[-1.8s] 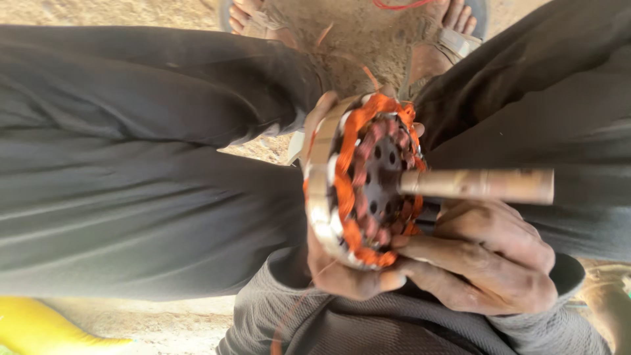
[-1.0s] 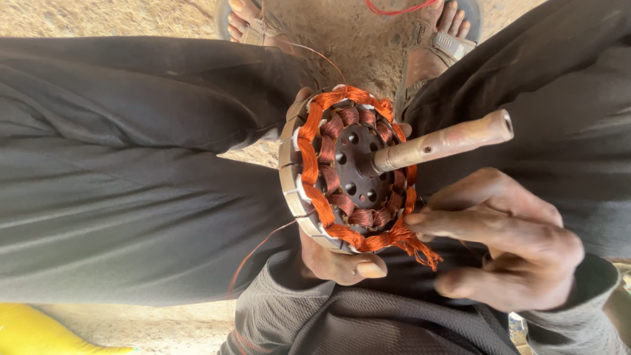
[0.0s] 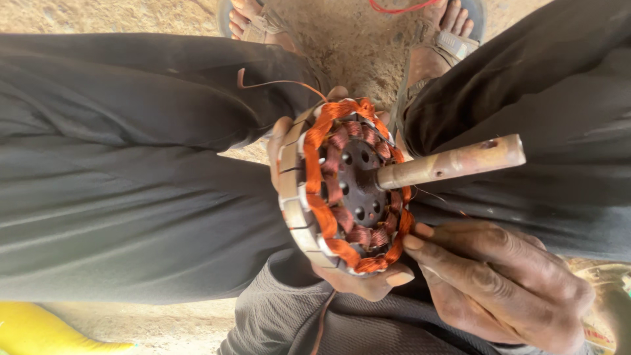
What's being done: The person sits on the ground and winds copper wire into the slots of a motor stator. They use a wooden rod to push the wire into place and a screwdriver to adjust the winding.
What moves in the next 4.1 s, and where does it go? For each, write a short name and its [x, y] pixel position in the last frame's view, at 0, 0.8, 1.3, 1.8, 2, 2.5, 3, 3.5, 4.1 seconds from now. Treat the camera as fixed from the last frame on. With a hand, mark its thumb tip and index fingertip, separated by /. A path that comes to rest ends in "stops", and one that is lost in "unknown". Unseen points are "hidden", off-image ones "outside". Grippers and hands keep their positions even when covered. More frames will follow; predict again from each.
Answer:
motor stator with copper windings and shaft: [347, 184] [341, 176] [296, 153] [286, 155] [267, 144] [247, 117] [290, 123] [311, 143] [325, 154]
left hand: [375, 247]/[329, 159] [367, 279]/[320, 199] [330, 266]/[280, 180] [301, 209]/[259, 90] [290, 207]/[251, 87] [269, 241]/[212, 136] [296, 215]/[287, 134] [317, 247]/[312, 117] [366, 263]/[305, 138]
right hand: [421, 229]/[423, 224] [421, 275]/[418, 253] [332, 244]/[327, 195] [339, 238]/[327, 215] [311, 234]/[297, 204] [272, 214]/[245, 189] [317, 227]/[288, 186] [340, 267]/[320, 244] [391, 262]/[388, 236]

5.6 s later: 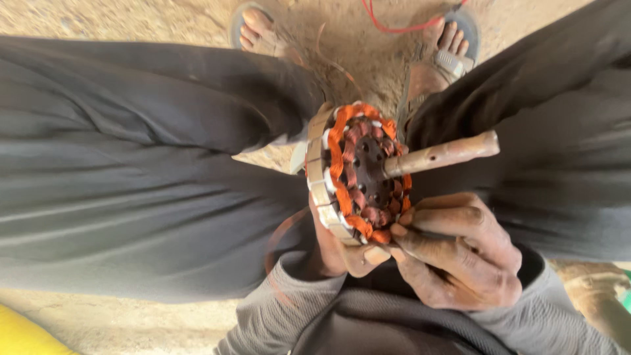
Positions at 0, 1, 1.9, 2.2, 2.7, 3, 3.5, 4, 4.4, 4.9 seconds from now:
motor stator with copper windings and shaft: [359, 174] [367, 157] [360, 146] [364, 149] [365, 148] [411, 159] [464, 145] [546, 118] [559, 108] [538, 108]
left hand: [388, 252]/[341, 162] [362, 214]/[353, 156] [339, 194]/[342, 112] [351, 189]/[353, 126] [373, 187]/[359, 133] [462, 231]/[343, 98] [499, 209]/[446, 59] [487, 199]/[492, 161] [492, 240]/[544, 201] [484, 233]/[519, 197]
right hand: [385, 236]/[400, 224] [409, 228]/[406, 205] [399, 227]/[420, 187] [393, 212]/[403, 187] [404, 202]/[413, 190] [622, 134]/[501, 83] [527, 118]/[443, 102] [528, 87]/[453, 45] [536, 47]/[449, 16] [556, 55]/[447, 28]

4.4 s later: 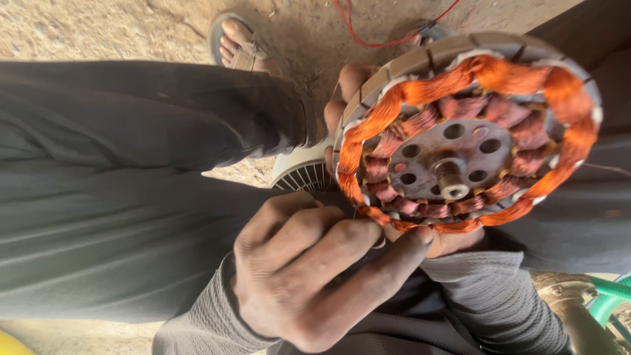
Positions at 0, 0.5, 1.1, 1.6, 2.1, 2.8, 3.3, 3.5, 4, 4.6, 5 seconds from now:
motor stator with copper windings and shaft: [465, 138] [452, 136] [424, 111] [409, 114] [407, 112] [407, 105] [409, 108] [407, 109] [409, 109] [401, 107] [398, 109]
left hand: [393, 260]/[423, 228] [392, 252]/[409, 222] [373, 231]/[400, 193] [365, 233]/[369, 213] [364, 226]/[380, 188] [355, 201]/[363, 172] [344, 224]/[369, 184] [342, 231]/[368, 192] [351, 239]/[369, 204] [365, 244]/[384, 211] [388, 247]/[384, 222]
right hand: [444, 83]/[370, 53] [464, 90]/[373, 62] [497, 107]/[405, 65] [482, 107]/[406, 80] [492, 104]/[395, 68] [499, 98]/[408, 58] [493, 106]/[400, 72] [485, 114]/[406, 84] [481, 120]/[409, 80] [473, 118]/[408, 81] [484, 102]/[419, 68]

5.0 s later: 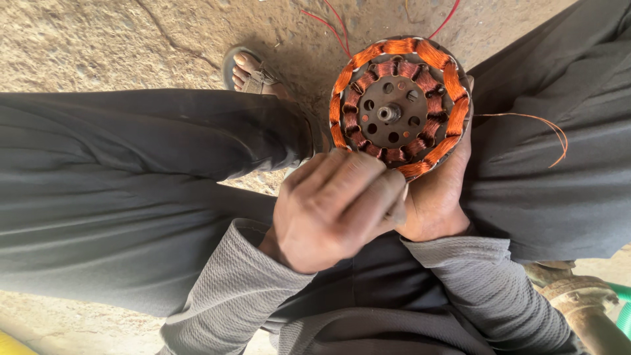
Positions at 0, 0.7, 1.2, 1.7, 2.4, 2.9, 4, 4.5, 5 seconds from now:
motor stator with copper windings and shaft: [400, 108] [402, 110] [404, 113] [398, 113] [399, 118] [403, 121] [394, 116] [398, 105] [394, 123]
left hand: [396, 202]/[391, 179] [407, 189]/[408, 166] [412, 204]/[419, 183] [400, 185]/[404, 162] [409, 175]/[409, 156] [411, 174]/[408, 159] [395, 199]/[365, 87] [401, 181]/[402, 58] [424, 105]/[446, 49]
right hand: [465, 99]/[414, 77] [470, 100]/[414, 74] [470, 105]/[411, 82] [469, 102]/[407, 81] [472, 94]/[402, 76] [470, 105]/[411, 80] [457, 71]/[411, 43] [457, 65]/[412, 39] [403, 87]/[355, 83]

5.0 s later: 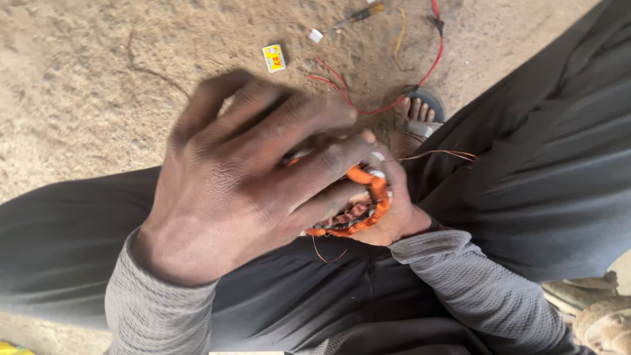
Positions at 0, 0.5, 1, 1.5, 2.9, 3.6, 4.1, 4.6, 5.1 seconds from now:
motor stator with copper windings and shaft: [345, 192] [309, 206] [326, 228] [320, 219] [315, 210] [314, 207] [310, 206] [311, 203] [308, 200]
left hand: [349, 187]/[352, 144] [303, 193]/[280, 153] [312, 217]/[299, 187] [318, 222]/[303, 186] [324, 230]/[292, 201] [325, 222]/[296, 191] [323, 223]/[295, 191] [328, 218]/[297, 186] [324, 214]/[293, 183]
right hand: [363, 149]/[319, 149] [357, 153]/[308, 166] [357, 213]/[347, 191] [353, 205]/[341, 180] [341, 205]/[349, 192] [337, 198]/[335, 188] [329, 192]/[340, 181] [311, 217]/[311, 204] [305, 213]/[314, 198]

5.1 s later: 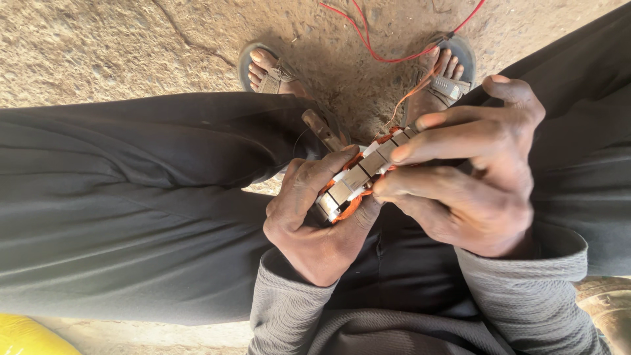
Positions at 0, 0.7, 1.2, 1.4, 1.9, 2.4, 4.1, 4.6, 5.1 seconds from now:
motor stator with copper windings and shaft: [365, 176] [325, 166] [328, 165] [329, 168] [331, 169] [333, 174] [361, 142] [350, 168] [344, 167]
left hand: [381, 194]/[348, 151] [282, 165]/[282, 135] [289, 165]/[284, 133] [288, 168]/[282, 141] [292, 170]/[288, 139] [295, 176]/[289, 139] [329, 139]/[305, 108] [334, 172]/[307, 129] [321, 182]/[302, 140]
right hand: [368, 194]/[388, 177] [454, 128]/[440, 127] [406, 155]/[419, 138] [412, 159]/[421, 150] [411, 167]/[418, 150] [420, 169]/[415, 169] [491, 93]/[492, 83] [468, 116]/[471, 107] [446, 149]/[461, 112]

